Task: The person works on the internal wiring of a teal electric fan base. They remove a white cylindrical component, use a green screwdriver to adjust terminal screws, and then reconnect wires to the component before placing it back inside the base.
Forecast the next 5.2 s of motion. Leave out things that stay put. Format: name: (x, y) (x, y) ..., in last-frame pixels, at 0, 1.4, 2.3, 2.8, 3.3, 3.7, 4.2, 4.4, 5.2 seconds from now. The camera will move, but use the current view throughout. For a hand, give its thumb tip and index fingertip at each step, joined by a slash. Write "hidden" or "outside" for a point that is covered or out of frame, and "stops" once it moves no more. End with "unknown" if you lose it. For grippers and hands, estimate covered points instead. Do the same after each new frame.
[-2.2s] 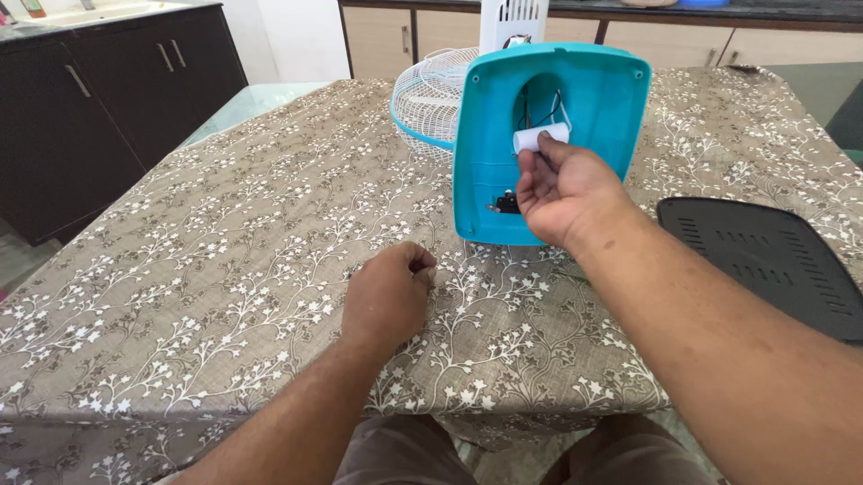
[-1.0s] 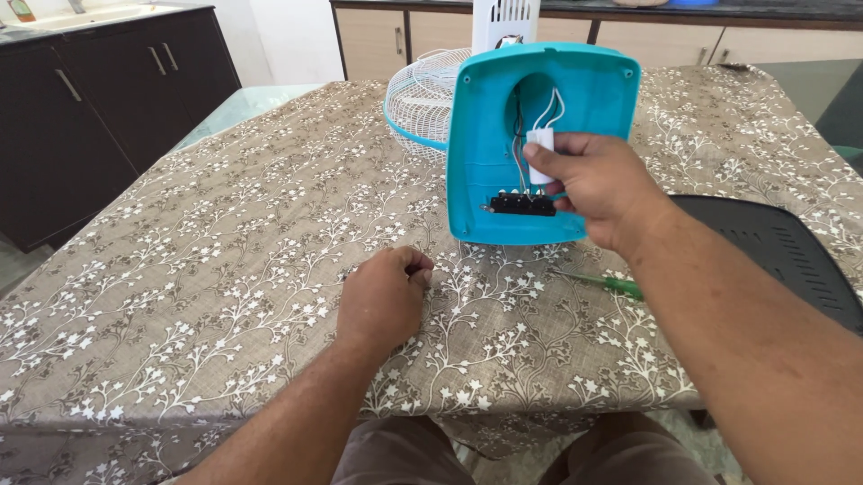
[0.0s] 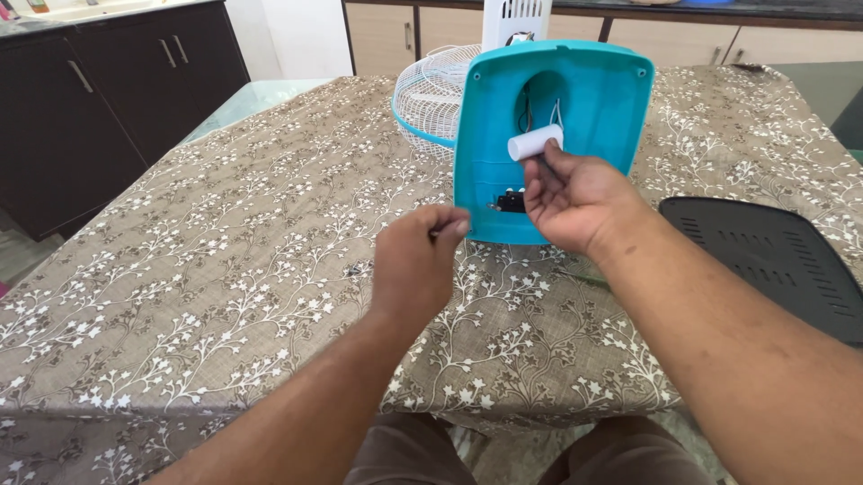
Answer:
white cylindrical capacitor: (535, 143) (549, 130) (544, 132) (536, 130) (551, 128) (556, 130) (554, 118) (557, 118) (554, 148)
left hand: (463, 224)/(463, 219) (537, 145)/(532, 121) (531, 146)/(531, 118) (526, 139)/(524, 112) (542, 138)/(541, 113) (546, 138)/(547, 114) (549, 129)/(546, 102) (550, 105)/(546, 102) (549, 107)/(528, 136)
right hand: (551, 140)/(538, 146) (579, 245)/(573, 236) (590, 258)/(572, 251) (587, 257)/(580, 256) (587, 273)/(572, 251) stops

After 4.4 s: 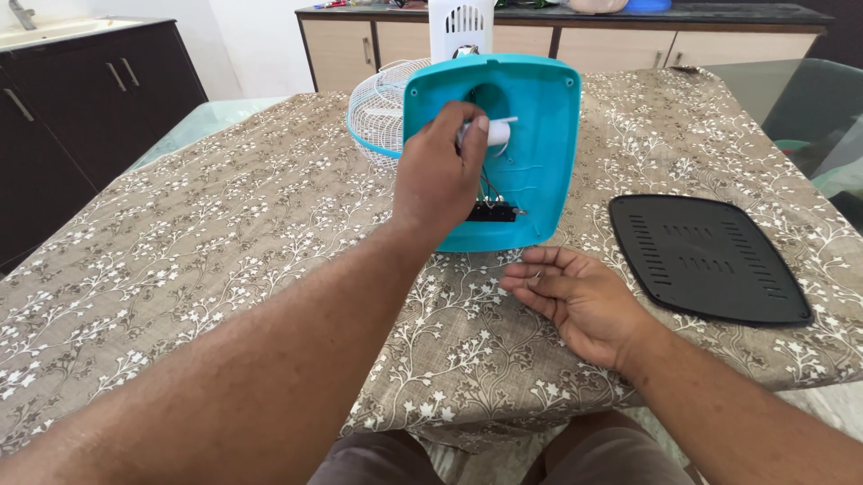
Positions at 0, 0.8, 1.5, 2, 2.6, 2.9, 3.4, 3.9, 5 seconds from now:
white cylindrical capacitor: (494, 132) (497, 160) (487, 125) (498, 117) (495, 127) (491, 128) (491, 139) (491, 141) (465, 140)
left hand: (485, 120)/(482, 117) (487, 121)/(472, 149) (511, 123)/(486, 117) (508, 129)/(500, 95) (502, 124)/(488, 101) (500, 132)/(485, 102) (504, 143)/(486, 123) (502, 146)/(479, 130) (482, 136)/(470, 131)

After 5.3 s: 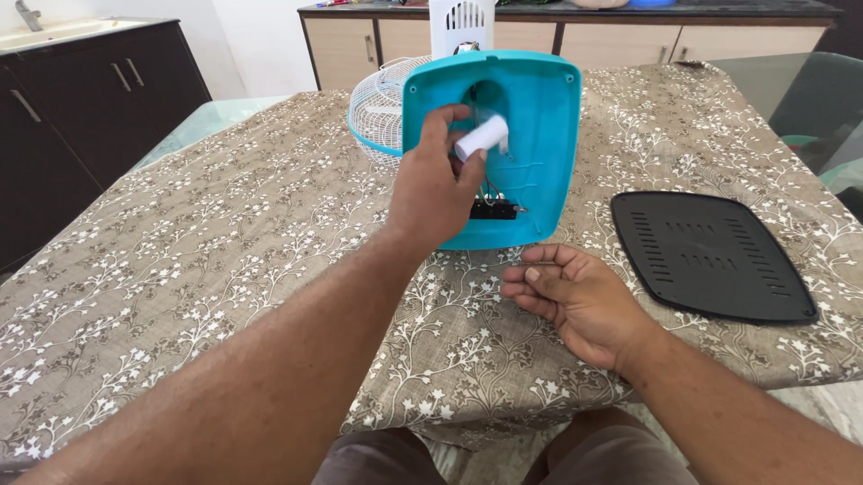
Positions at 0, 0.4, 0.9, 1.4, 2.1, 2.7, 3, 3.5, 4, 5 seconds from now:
white cylindrical capacitor: (481, 139) (489, 142) (493, 141) (494, 137) (496, 139) (496, 141) (496, 142) (496, 143) (495, 143) (502, 139)
left hand: (482, 150)/(464, 110) (482, 150)/(479, 132) (486, 146)/(487, 127) (489, 140)/(486, 121) (490, 145)/(486, 128) (490, 146)/(488, 129) (489, 148)/(486, 131) (488, 147)/(486, 130) (488, 146)/(486, 132) (503, 140)/(496, 123)
right hand: (533, 269)/(523, 261) (532, 269)/(523, 260) (532, 268)/(522, 261) (524, 248)/(526, 259) (523, 172)/(515, 173) (510, 170)/(510, 178) stops

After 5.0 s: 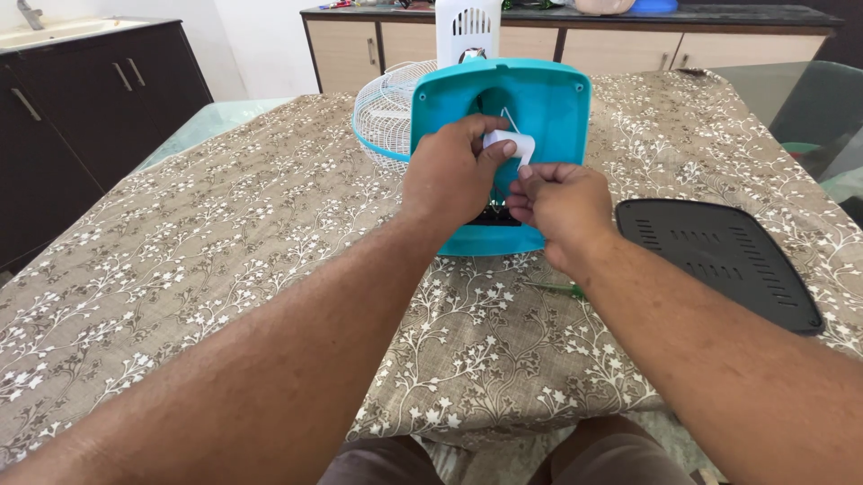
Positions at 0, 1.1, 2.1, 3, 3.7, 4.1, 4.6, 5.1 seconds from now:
white cylindrical capacitor: (510, 144) (507, 146) (502, 145) (498, 146) (501, 146) (507, 146) (512, 171) (508, 174)
left hand: (511, 146)/(503, 128) (507, 152)/(502, 128) (503, 156)/(488, 136) (499, 153)/(486, 139) (504, 155)/(487, 138) (513, 159)/(500, 135) (502, 189)/(507, 163) (497, 190)/(502, 168)

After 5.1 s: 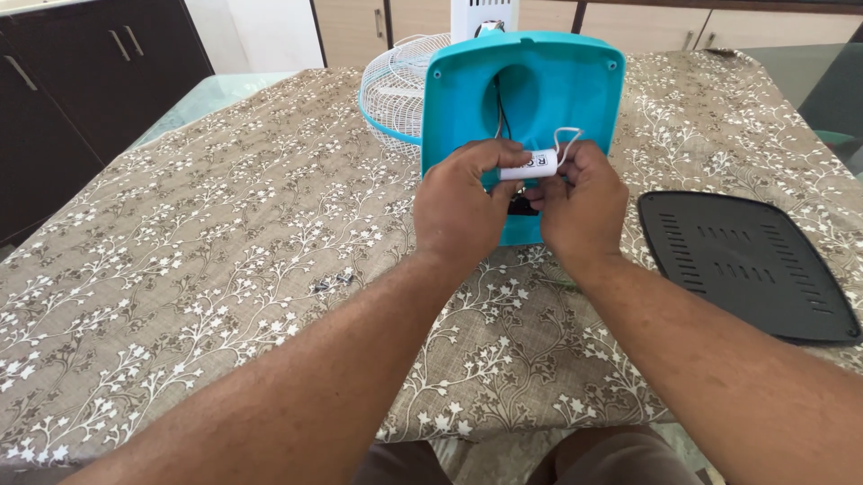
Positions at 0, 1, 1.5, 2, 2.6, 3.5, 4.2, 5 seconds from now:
white cylindrical capacitor: (529, 164) (501, 200) (472, 280) (458, 306) (458, 304) (448, 316) (451, 321) (457, 318)
loose black wire: (503, 115) (503, 115) (503, 115) (503, 115) (503, 115) (486, 163) (506, 148) (504, 161)
left hand: (516, 182)/(524, 158) (510, 217)/(489, 202) (467, 241)/(463, 254) (443, 250)/(448, 272) (438, 256)/(448, 275) (438, 253)/(435, 279) (447, 260)/(444, 268) (453, 268)/(460, 273)
right hand: (548, 168)/(547, 159) (528, 202)/(527, 195) (496, 275)/(493, 272) (485, 290)/(487, 292) (484, 288)/(494, 297) (463, 178)/(471, 150) (524, 172)/(528, 177) (459, 257)/(461, 256)

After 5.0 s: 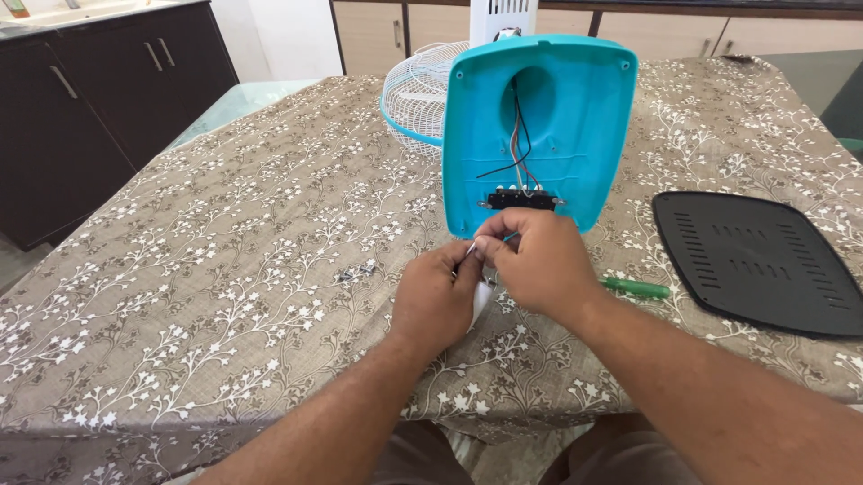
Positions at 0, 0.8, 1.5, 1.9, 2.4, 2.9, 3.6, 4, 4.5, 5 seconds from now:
white cylindrical capacitor: (480, 302) (477, 307) hidden hidden (416, 282) stops
green screwdriver: (618, 284) (618, 284) (617, 282) (618, 272) (609, 251) (603, 172) (576, 151) (603, 148) (659, 137) (705, 13)
loose black wire: (525, 152) (525, 152) (525, 152) (531, 148) (539, 145) (520, 146) (524, 156) (533, 143) (501, 102) (512, 64)
left hand: (478, 253)/(483, 259) (476, 255)/(482, 255) (462, 227)/(456, 198) (492, 190)/(488, 187) (509, 188)/(505, 183) (517, 205)/(523, 200) (494, 199)/(474, 197) (502, 180)/(496, 181) (482, 129)/(472, 135) (497, 33)/(486, 35)
right hand: (483, 244)/(485, 244) (502, 224)/(495, 239) (593, 294)/(604, 270) (600, 275)/(603, 269) (582, 238)/(564, 236) (573, 190)/(567, 196) (552, 166)/(563, 163) (566, 163)/(577, 162) (594, 152)/(608, 138) (625, 40)/(649, 20)

